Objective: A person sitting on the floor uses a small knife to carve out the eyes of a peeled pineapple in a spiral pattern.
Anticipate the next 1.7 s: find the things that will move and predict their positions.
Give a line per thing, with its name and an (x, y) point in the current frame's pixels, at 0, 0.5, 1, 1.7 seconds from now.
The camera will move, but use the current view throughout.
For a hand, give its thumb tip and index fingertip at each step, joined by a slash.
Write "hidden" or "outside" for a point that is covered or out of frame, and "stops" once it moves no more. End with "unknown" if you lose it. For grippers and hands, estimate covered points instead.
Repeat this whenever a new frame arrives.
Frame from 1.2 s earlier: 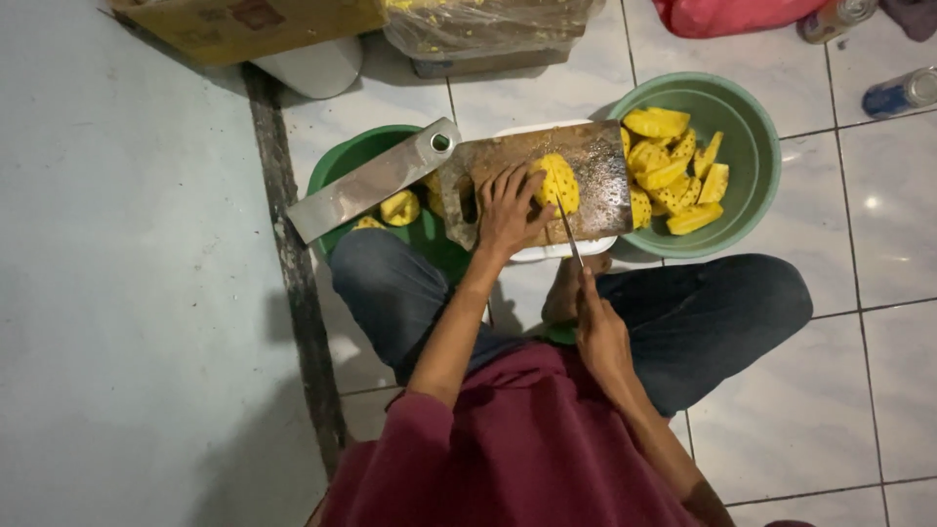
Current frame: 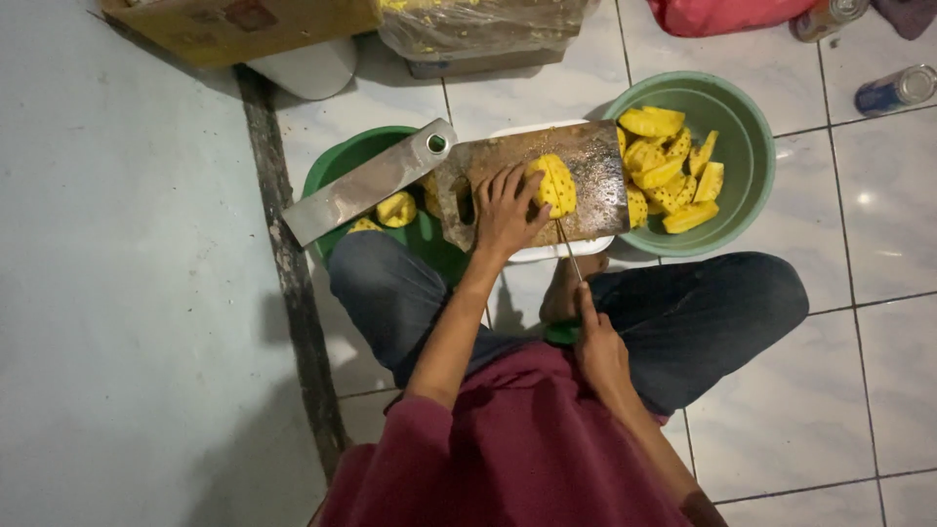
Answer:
small kitchen knife: (568, 247) (583, 232) (563, 219) (562, 237)
right hand: (589, 331)/(586, 286) (591, 303)/(595, 261) (563, 271)/(565, 230) (577, 304)/(571, 264)

